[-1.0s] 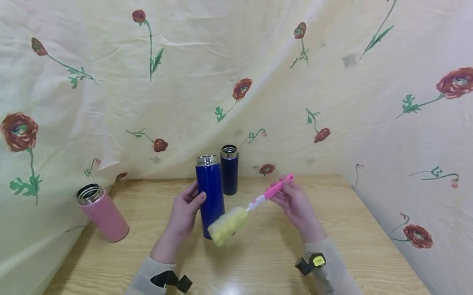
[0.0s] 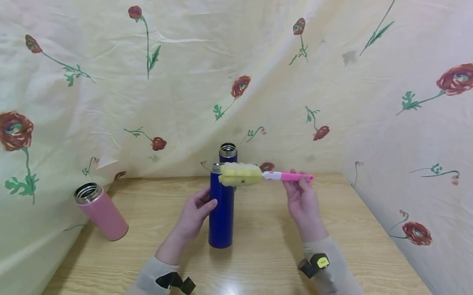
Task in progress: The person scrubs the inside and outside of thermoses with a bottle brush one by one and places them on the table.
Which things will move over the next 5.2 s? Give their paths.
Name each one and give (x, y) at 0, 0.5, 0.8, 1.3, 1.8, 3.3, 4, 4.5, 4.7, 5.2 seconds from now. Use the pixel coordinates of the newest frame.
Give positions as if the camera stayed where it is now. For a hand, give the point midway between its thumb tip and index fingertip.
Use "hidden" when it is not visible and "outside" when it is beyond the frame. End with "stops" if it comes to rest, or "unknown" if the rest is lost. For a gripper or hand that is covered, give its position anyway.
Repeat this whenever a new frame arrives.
blue thermos: (221, 208) (219, 208) (218, 207) (218, 206) (212, 200) (217, 206) (211, 198) (206, 195) (210, 198) (218, 204)
bottle brush with pink handle and yellow sponge: (267, 175) (267, 174) (267, 175) (267, 179) (257, 192) (267, 173) (256, 190) (249, 211) (252, 204) (262, 183)
left hand: (225, 193) (227, 194) (226, 192) (222, 191) (214, 185) (225, 192) (214, 184) (210, 181) (214, 184) (223, 189)
right hand: (309, 173) (310, 172) (311, 173) (308, 173) (297, 176) (310, 173) (296, 176) (282, 182) (287, 179) (302, 175)

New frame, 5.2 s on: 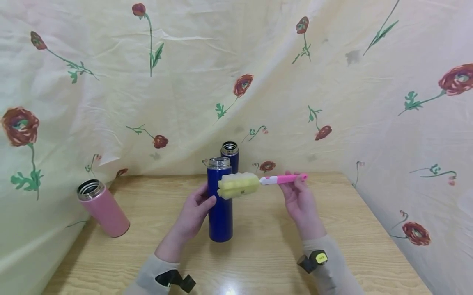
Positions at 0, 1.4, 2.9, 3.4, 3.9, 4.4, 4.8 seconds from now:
bottle brush with pink handle and yellow sponge: (264, 181) (269, 177) (269, 182) (271, 175) (265, 183) (257, 206) (262, 184)
left hand: (225, 187) (226, 191) (225, 192) (228, 194) (222, 189) (215, 186) (224, 188)
right hand: (303, 174) (308, 177) (308, 175) (313, 175) (303, 177) (290, 182) (299, 179)

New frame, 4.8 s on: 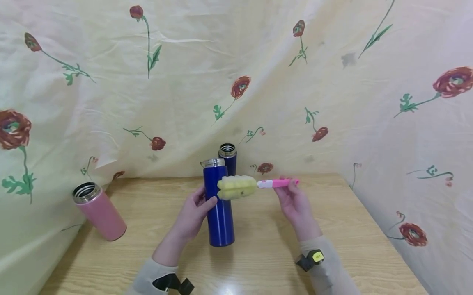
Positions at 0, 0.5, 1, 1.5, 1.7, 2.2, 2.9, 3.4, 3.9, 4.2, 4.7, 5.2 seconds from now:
blue thermos: (218, 203) (219, 204) (223, 208) (217, 198) (214, 188) (208, 166) (214, 165) (214, 168) (213, 169) (212, 169) (201, 177) (196, 189)
bottle brush with pink handle and yellow sponge: (260, 184) (260, 184) (266, 175) (265, 181) (266, 188) (259, 204) (255, 204) (258, 200) (260, 203) (263, 201) (284, 198) (299, 195)
left hand: (223, 189) (224, 190) (226, 191) (220, 183) (216, 173) (211, 153) (216, 153) (217, 155) (216, 156) (214, 158) (202, 166) (201, 180)
right hand: (297, 179) (299, 178) (307, 174) (306, 177) (305, 182) (300, 192) (298, 190) (299, 189) (301, 188) (305, 190) (327, 190) (334, 189)

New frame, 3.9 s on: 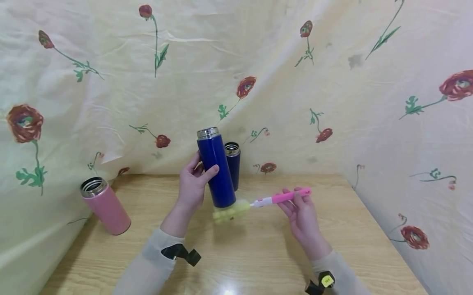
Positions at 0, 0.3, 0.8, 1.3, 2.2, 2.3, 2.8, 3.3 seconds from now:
blue thermos: (217, 168) (216, 168) (204, 175) (199, 187) (198, 182) stops
bottle brush with pink handle and yellow sponge: (262, 202) (265, 200) (286, 199) (301, 196) (311, 193) (311, 193) (307, 202) (291, 207)
left hand: (219, 156) (218, 157) (205, 165) (204, 179) (202, 176) stops
right hand: (303, 189) (307, 191) (329, 192) (337, 191) (337, 194) (338, 194) (331, 210) (301, 230)

